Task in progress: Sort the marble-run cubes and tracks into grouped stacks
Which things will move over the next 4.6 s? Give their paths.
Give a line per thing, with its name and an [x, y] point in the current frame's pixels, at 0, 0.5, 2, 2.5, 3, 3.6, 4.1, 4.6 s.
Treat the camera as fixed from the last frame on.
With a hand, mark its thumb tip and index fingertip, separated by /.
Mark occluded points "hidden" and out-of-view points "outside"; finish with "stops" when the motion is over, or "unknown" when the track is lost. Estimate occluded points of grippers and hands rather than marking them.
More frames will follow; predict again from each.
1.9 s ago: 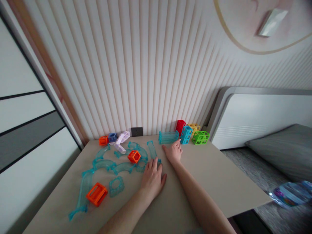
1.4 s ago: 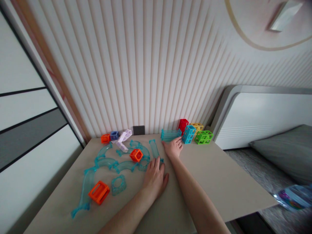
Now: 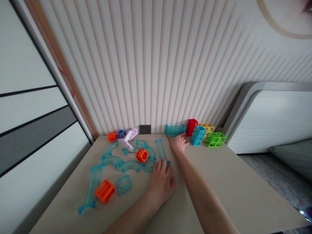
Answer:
left hand: [173, 177]/[171, 168] [173, 177]/[171, 168] [169, 179]/[170, 167] [101, 166]/[101, 160] [93, 160]/[94, 158] [101, 168]/[97, 166] [98, 169]/[101, 164] [92, 164]/[94, 159]
right hand: [171, 136]/[185, 132] [170, 136]/[185, 132] [166, 160]/[164, 155] [164, 166]/[162, 157] [167, 162]/[163, 156] stops

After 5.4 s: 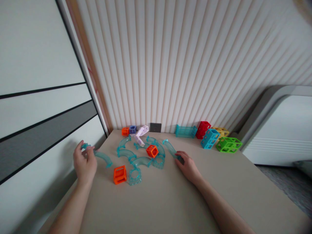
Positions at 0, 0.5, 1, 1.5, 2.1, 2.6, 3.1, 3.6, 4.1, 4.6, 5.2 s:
wavy translucent teal track: [172, 150] [178, 140] [174, 143] [170, 147] [167, 154] [162, 160] [162, 161] [167, 156] [174, 182] [170, 186] [161, 167]
wavy translucent teal track: [99, 155] [127, 158] [163, 166] [154, 169] [153, 172] [153, 169] [155, 168] [157, 174] [157, 183] [160, 186] [156, 170]
left hand: [91, 146]/[83, 140] [119, 146]/[119, 137] [158, 151]/[157, 145] [149, 148]/[155, 152] [153, 156]/[155, 154] [151, 153]/[155, 150] [154, 152]/[156, 150] [157, 154]/[161, 152] [164, 161]/[170, 166] [168, 163]/[173, 172] [154, 152]/[155, 150]
right hand: [177, 159]/[174, 156] [184, 150]/[183, 147] [185, 151]/[180, 152] [182, 155]/[177, 158] [178, 157]/[176, 163] [173, 163]/[170, 168] [170, 169]/[163, 167] [170, 166]/[169, 158] [175, 169]/[170, 166] [173, 170]/[167, 166] [171, 176]/[166, 160]

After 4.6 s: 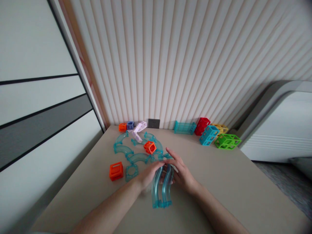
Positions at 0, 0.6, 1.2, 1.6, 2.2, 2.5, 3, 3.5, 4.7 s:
wavy translucent teal track: [167, 183] [158, 164] [161, 149] [166, 146] stops
wavy translucent teal track: [156, 184] [153, 169] [159, 153] [165, 151] stops
left hand: [166, 160]/[171, 169] [151, 149]/[152, 147] [148, 147]/[148, 141] [154, 149]/[153, 143] [152, 147]/[153, 144] [152, 147]/[152, 143] [150, 147]/[150, 140] [151, 148]/[151, 142] [150, 147]/[152, 143]
right hand: [171, 167]/[165, 162] [169, 173]/[164, 157] [174, 157]/[174, 144] [181, 150]/[180, 142] [184, 151]/[180, 142] [181, 151]/[174, 146] [181, 152]/[175, 150] [180, 153]/[173, 148] [181, 152]/[176, 147]

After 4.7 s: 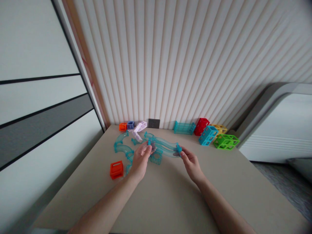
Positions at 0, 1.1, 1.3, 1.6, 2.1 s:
wavy translucent teal track: [164, 145] [172, 146] [175, 141] [183, 139] [185, 139]
wavy translucent teal track: [163, 150] [171, 152] [175, 145] [182, 142] [184, 143]
left hand: [150, 146]/[152, 142] [158, 153]/[153, 142] [159, 154]/[155, 143] [161, 156]/[161, 148] [162, 156]/[162, 151]
right hand: [180, 151]/[175, 147] [182, 151]/[181, 142] [186, 146]/[186, 140] [191, 143]/[192, 138] [194, 144]/[194, 139]

